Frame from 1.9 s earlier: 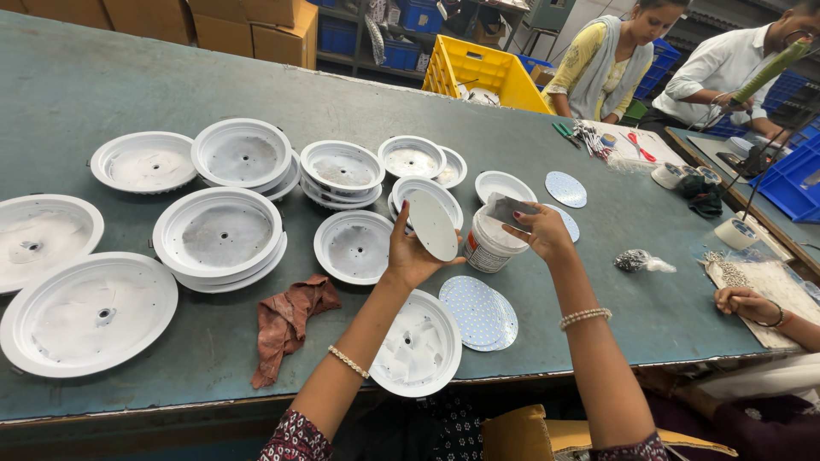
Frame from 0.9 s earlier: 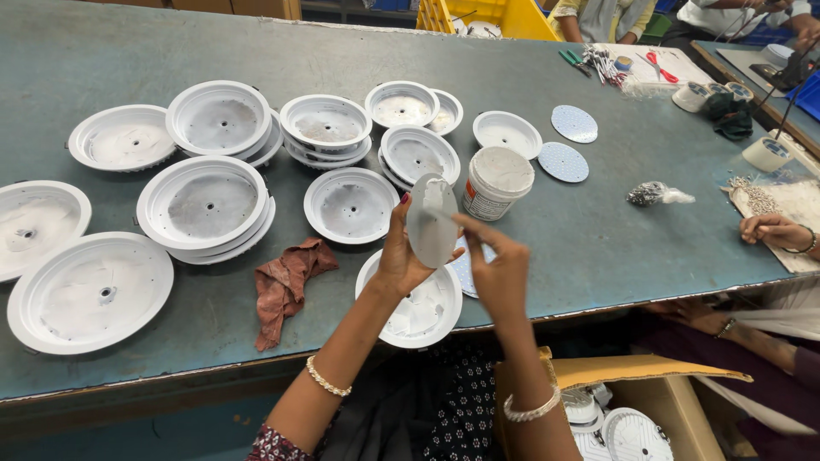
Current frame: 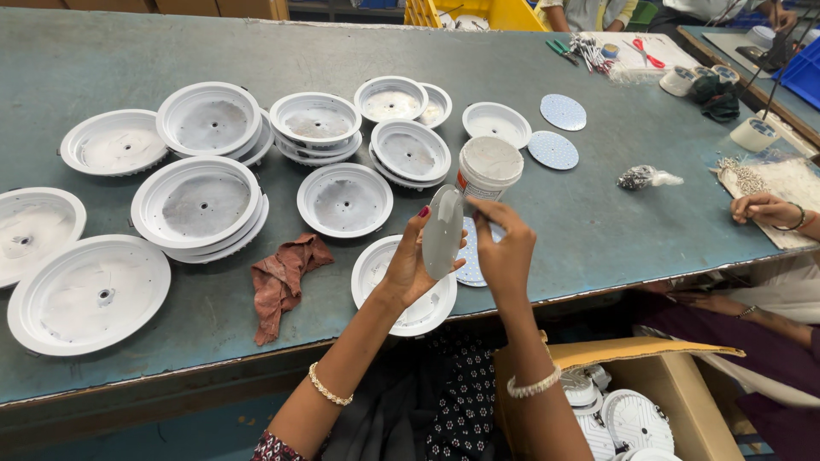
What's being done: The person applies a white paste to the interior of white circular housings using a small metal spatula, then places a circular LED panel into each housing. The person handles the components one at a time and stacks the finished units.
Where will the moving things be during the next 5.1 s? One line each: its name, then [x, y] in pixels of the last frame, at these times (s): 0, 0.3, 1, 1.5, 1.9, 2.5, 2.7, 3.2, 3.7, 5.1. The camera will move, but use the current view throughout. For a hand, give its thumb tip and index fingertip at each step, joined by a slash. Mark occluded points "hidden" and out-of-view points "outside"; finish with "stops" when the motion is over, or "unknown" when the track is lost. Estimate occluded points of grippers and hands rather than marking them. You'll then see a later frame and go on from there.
small metal spatula: [465, 201] [463, 203] [449, 217] [467, 240] [463, 260] [474, 266] [474, 275] [490, 250] [464, 263] [479, 239]
left hand: [421, 213]/[457, 221] [427, 215]/[461, 225] [425, 209]/[458, 218] [409, 208]/[455, 221] [406, 214]/[452, 221] [437, 239]/[444, 206] [454, 246]/[443, 198] [404, 229]/[441, 213] [423, 241]/[435, 207] [405, 235]/[453, 226]
right hand: [477, 217]/[468, 196] [474, 215]/[466, 195] [465, 230]/[453, 207] [482, 255]/[466, 238] [480, 274]/[462, 252] [466, 267]/[464, 251] [464, 273]/[465, 260] [482, 253]/[483, 241] [453, 267]/[454, 258] [481, 252]/[474, 236]

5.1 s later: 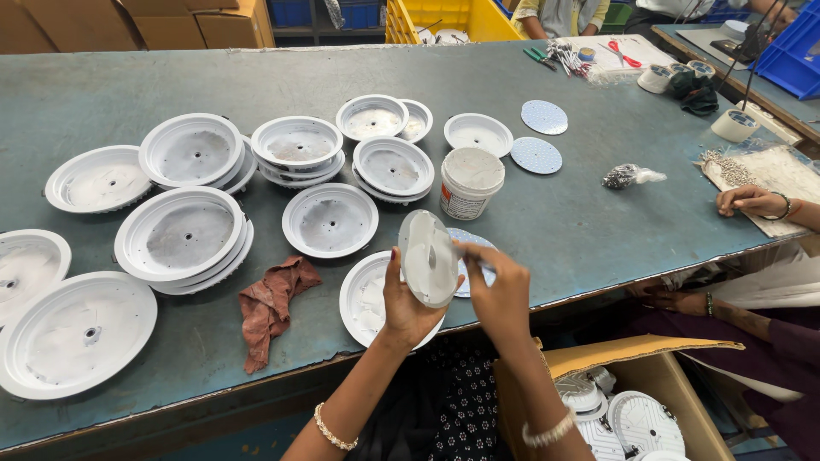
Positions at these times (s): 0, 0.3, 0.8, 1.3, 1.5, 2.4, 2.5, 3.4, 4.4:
round LED panel: [427, 257] [429, 265] [439, 267] [441, 270] [444, 273] [419, 268] [419, 265] [375, 268] [401, 298]
small metal spatula: [464, 250] [455, 252] [458, 238] [451, 252] [447, 259] [457, 333] [478, 315] [557, 235] [549, 242]
left hand: [390, 251]/[438, 238] [400, 255]/[444, 248] [416, 254]/[455, 250] [413, 248]/[455, 245] [415, 247]/[459, 248] [373, 244]/[434, 239] [373, 245]/[432, 238] [392, 300]/[354, 227] [430, 335]/[394, 270]
right hand: [466, 263]/[459, 247] [450, 252]/[449, 243] [452, 244]/[449, 228] [457, 262]/[449, 244] [456, 276]/[445, 254] [462, 326]/[446, 306] [469, 310]/[455, 293] [557, 239]/[561, 230] [549, 246]/[552, 238]

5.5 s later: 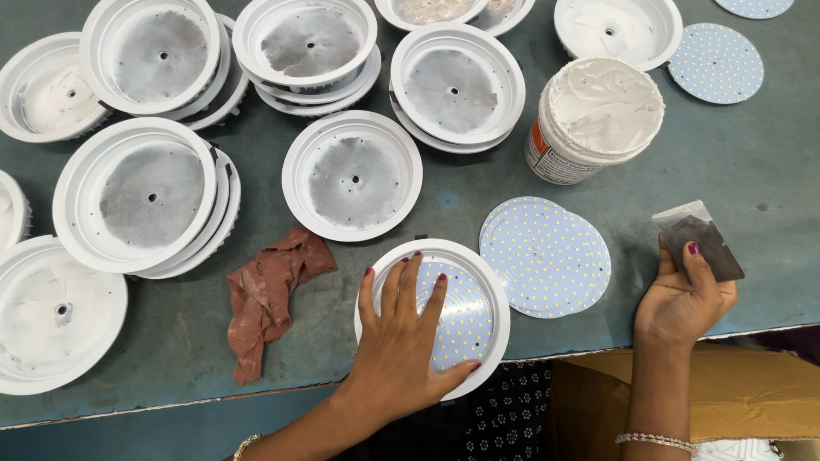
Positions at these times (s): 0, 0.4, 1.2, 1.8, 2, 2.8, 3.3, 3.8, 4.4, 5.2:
round LED panel: [439, 315] [441, 319] [438, 318] [434, 325] [431, 324] [818, 229] outside stops
small metal spatula: [698, 241] [697, 240] [694, 240] [688, 232] [689, 229] outside [791, 280] [620, 84] [628, 69] [607, 80]
white circular housing: [432, 320] [432, 320] [432, 320] [432, 320] [429, 323] outside outside stops
white circular housing: [51, 314] [51, 314] [51, 314] [51, 314] [51, 314] [51, 314] [51, 314] [51, 314] [51, 314] [381, 310]
left hand: [477, 371]/[438, 277] [460, 359]/[442, 282] [451, 358]/[444, 283] [430, 341]/[406, 264] [382, 320]/[368, 292] [772, 206]/[746, 180] [473, 256]/[463, 264] [264, 269]/[249, 248] [57, 342]/[57, 340] [324, 330]/[333, 304]
right hand: [694, 249]/[702, 233] [693, 249]/[702, 234] [689, 248]/[698, 234] [685, 245]/[695, 230] [692, 244]/[703, 230] outside [806, 305]/[814, 272] [631, 92]/[617, 80] [623, 104]/[622, 75] [592, 99]/[590, 69]

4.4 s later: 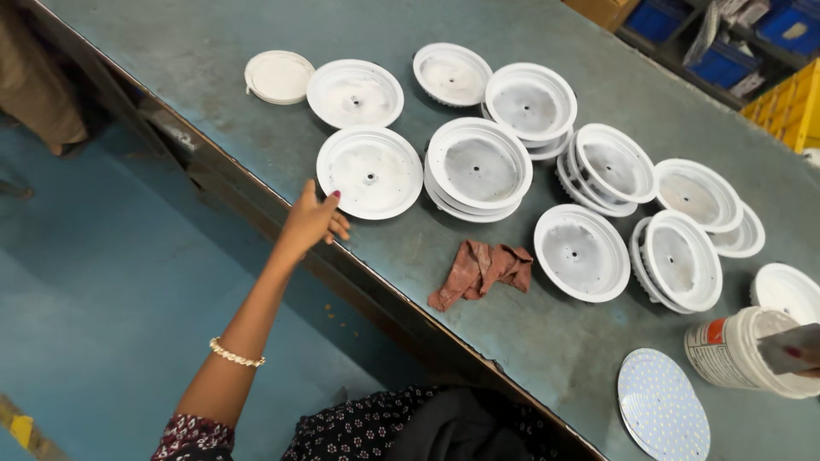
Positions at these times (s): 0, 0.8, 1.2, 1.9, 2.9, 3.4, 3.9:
small metal spatula: [788, 350] [810, 352] [806, 355] outside outside outside outside
white circular housing: [370, 173] [534, 347] [557, 371] [570, 377] stops
round LED panel: [660, 405] [660, 405] [660, 405] [660, 405] [659, 417] [659, 416] [694, 371]
left hand: [335, 191]/[326, 188] [491, 326]/[500, 316] [520, 342]/[510, 329] outside/[707, 425] [658, 455]/[689, 386] outside/[696, 385] [694, 354]/[684, 316]
right hand: [769, 367]/[777, 349] [770, 346]/[773, 328] [759, 355]/[771, 327] [790, 338]/[799, 334] outside outside outside

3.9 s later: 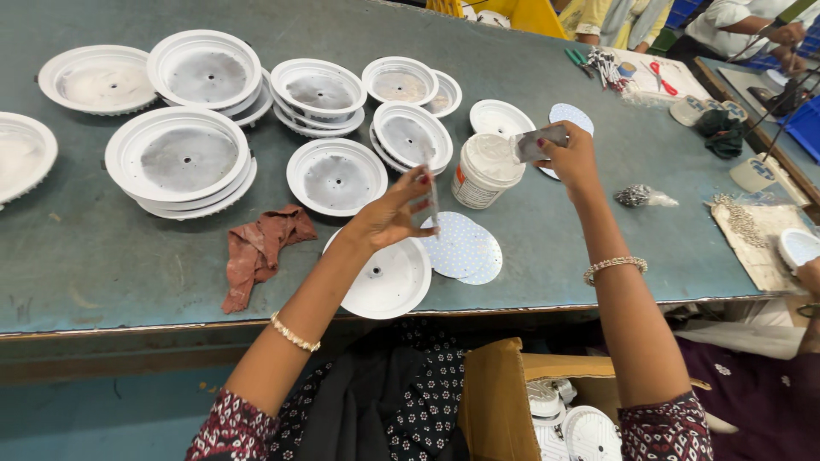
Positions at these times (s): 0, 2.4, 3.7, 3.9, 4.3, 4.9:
small metal spatula: [539, 143] [393, 190] stops
round LED panel: [432, 200] [327, 293] [525, 391] [527, 391] [523, 396] [519, 404]
left hand: [430, 189]/[427, 168] [331, 302]/[316, 262] [501, 366]/[508, 369] [504, 373]/[506, 377] [505, 392]/[500, 394] [503, 375]/[496, 387]
right hand: [540, 139]/[540, 128] [691, 332]/[700, 328] [569, 422]/[559, 403] [566, 417]/[559, 405] [556, 413]/[555, 414] [576, 440]/[546, 416]

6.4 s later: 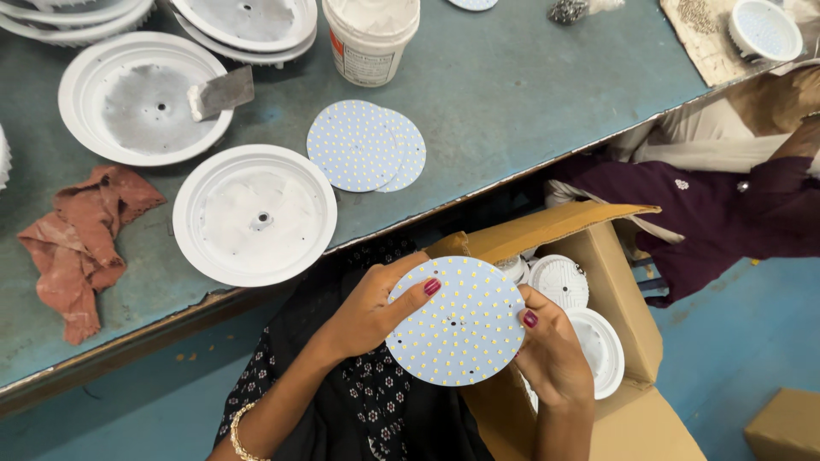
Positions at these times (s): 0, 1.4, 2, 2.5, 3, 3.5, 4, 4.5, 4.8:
round LED panel: [454, 320] [420, 281] stops
left hand: [435, 286]/[439, 290] [393, 250]/[405, 251] stops
right hand: [527, 312]/[508, 303] [584, 304]/[598, 306] [611, 294]/[592, 318] [584, 292]/[567, 309] [579, 292]/[566, 290] [591, 293]/[579, 299] [593, 301]/[609, 310] [588, 295]/[590, 289] [579, 293]/[581, 288]

